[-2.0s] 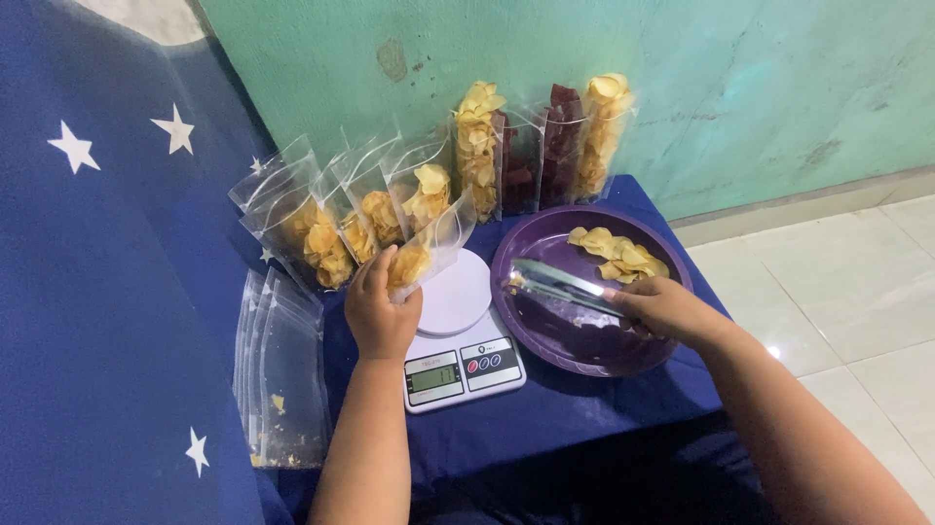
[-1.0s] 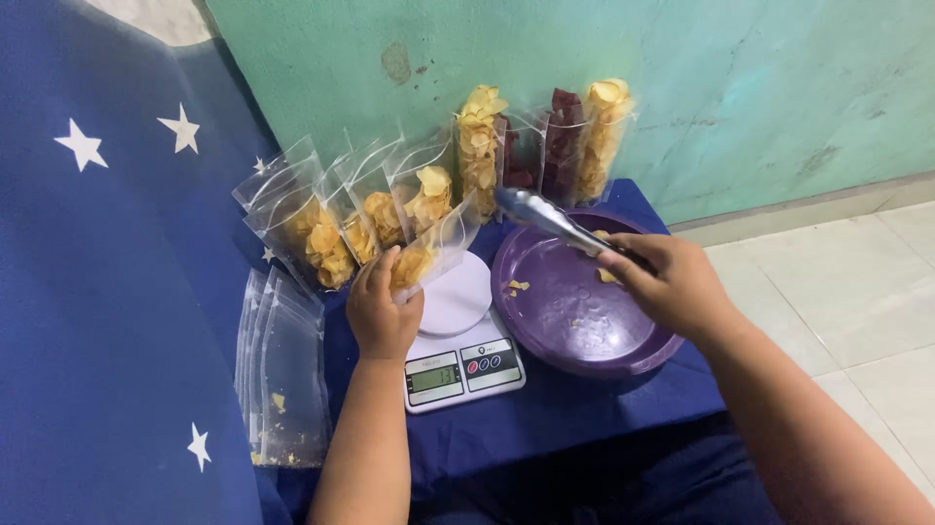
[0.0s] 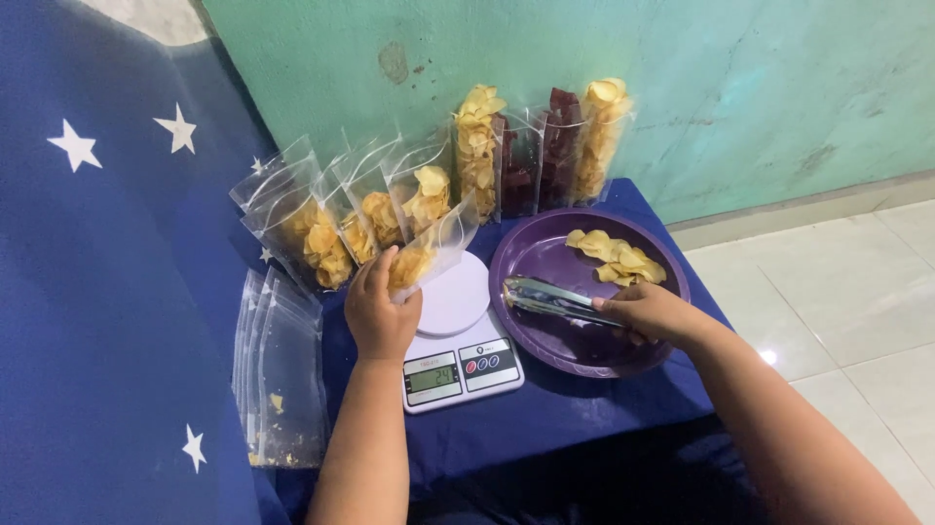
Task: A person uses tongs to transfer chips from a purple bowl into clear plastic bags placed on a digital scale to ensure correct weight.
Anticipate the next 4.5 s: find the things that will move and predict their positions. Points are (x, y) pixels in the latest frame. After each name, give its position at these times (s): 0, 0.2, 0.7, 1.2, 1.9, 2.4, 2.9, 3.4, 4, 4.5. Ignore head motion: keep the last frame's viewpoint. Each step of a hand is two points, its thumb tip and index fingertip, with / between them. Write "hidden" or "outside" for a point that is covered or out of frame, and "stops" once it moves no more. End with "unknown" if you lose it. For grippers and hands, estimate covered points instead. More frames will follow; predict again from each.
metal tongs: (560, 300) (561, 302) (561, 299) (565, 305) (556, 280) (555, 278) (572, 242) (546, 254) (548, 249) (585, 277)
right hand: (601, 308)/(606, 320) (603, 308)/(609, 323) (597, 309)/(607, 313) (603, 304)/(617, 326) (586, 288)/(597, 305) (588, 288)/(594, 304) (624, 264)/(622, 278) (592, 277)/(598, 258) (604, 266)/(609, 272) (620, 280)/(637, 296)

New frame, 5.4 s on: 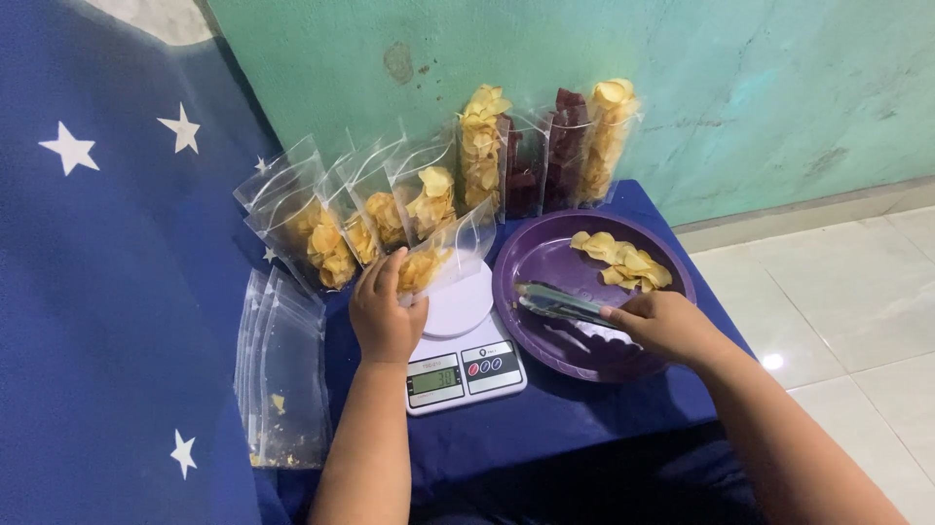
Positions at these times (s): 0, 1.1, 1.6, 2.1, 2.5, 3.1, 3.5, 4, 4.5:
metal tongs: (570, 306) (552, 242) (565, 231) (570, 277) (579, 276) stops
partly filled clear bag of chips: (443, 255) (440, 256) (427, 249) (416, 243) (421, 248) (421, 248) (421, 246) (407, 238) (283, 244)
left hand: (410, 288)/(406, 246) (410, 290)/(403, 247) (409, 281)/(392, 247) (449, 287)/(407, 259) (393, 276)/(371, 243) (365, 270)/(363, 250) (427, 283)/(386, 254) (427, 284)/(396, 271) (331, 271)/(294, 281)
right hand: (607, 314)/(619, 326) (598, 276)/(603, 267) (598, 274)/(607, 252) (588, 311)/(603, 290) (599, 311)/(614, 288) stops

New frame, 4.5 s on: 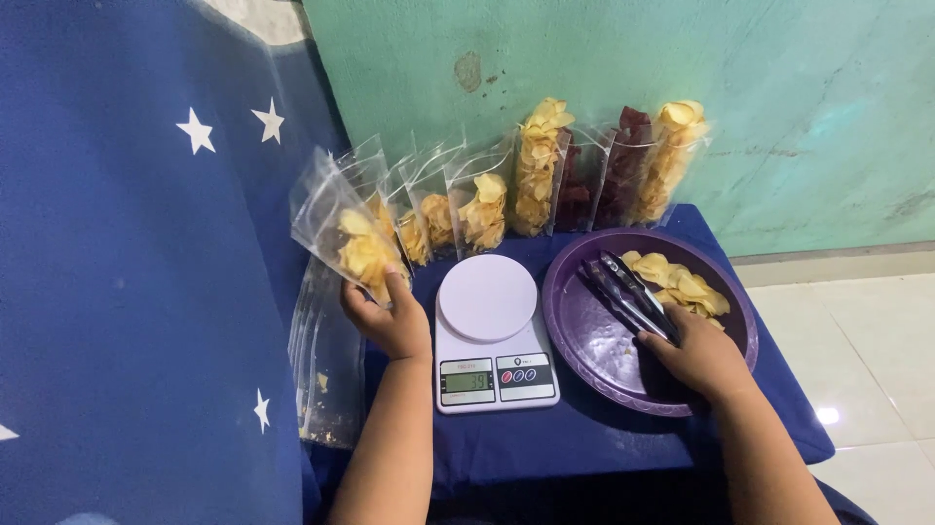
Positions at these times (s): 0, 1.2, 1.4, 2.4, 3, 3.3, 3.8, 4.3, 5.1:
partly filled clear bag of chips: (351, 233) (416, 232) (417, 234) (393, 222) (424, 224) (427, 228) stops
left hand: (391, 264)/(356, 269) (414, 270)/(400, 257) (407, 269)/(399, 260) (399, 271)/(395, 270) (415, 273)/(411, 273) (426, 280)/(417, 276) (429, 289)/(409, 271) (432, 300)/(407, 274) (406, 288)/(379, 259)

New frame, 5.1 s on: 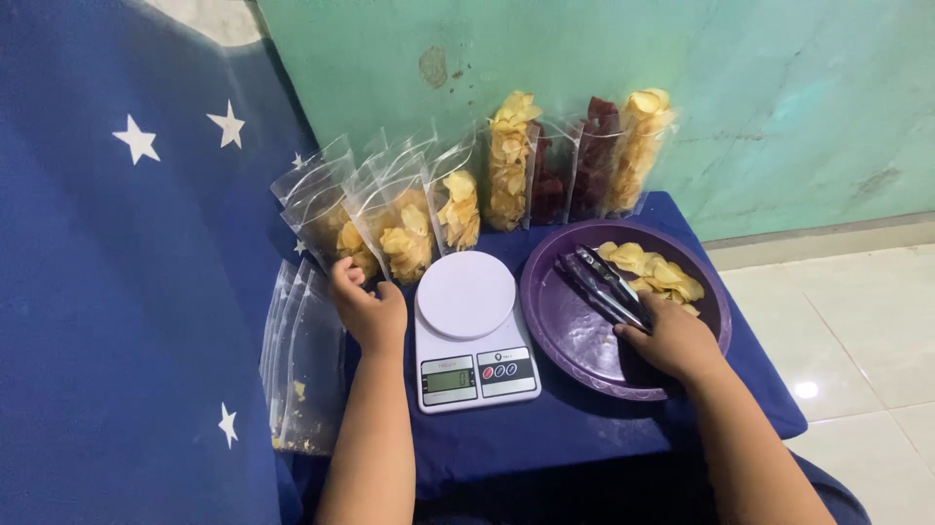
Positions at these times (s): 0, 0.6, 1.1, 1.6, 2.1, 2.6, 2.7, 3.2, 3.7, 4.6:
metal tongs: (608, 289) (621, 291) (636, 295) (593, 298) (556, 296) stops
overfilled clear bag of chips: (508, 162) (508, 162) (508, 162) (508, 162) (508, 162) (501, 166) (500, 165) (514, 150) (481, 214) (463, 240)
left hand: (379, 290)/(349, 262) (384, 276)/(354, 259) (384, 274)/(358, 257) (388, 274)/(372, 258) (398, 271)/(398, 261) (407, 271)/(408, 264) (407, 271)/(411, 264) (406, 271)/(409, 268) (407, 267)/(407, 265) (414, 268)/(413, 268)
right hand: (623, 330)/(640, 298) (641, 329)/(657, 302) (663, 337)/(673, 304) (612, 328)/(623, 294) (546, 206)/(556, 188) (524, 181)/(526, 180) (523, 179)/(526, 179) (539, 163)/(541, 163) (517, 216)/(516, 216) (540, 360)/(549, 342)

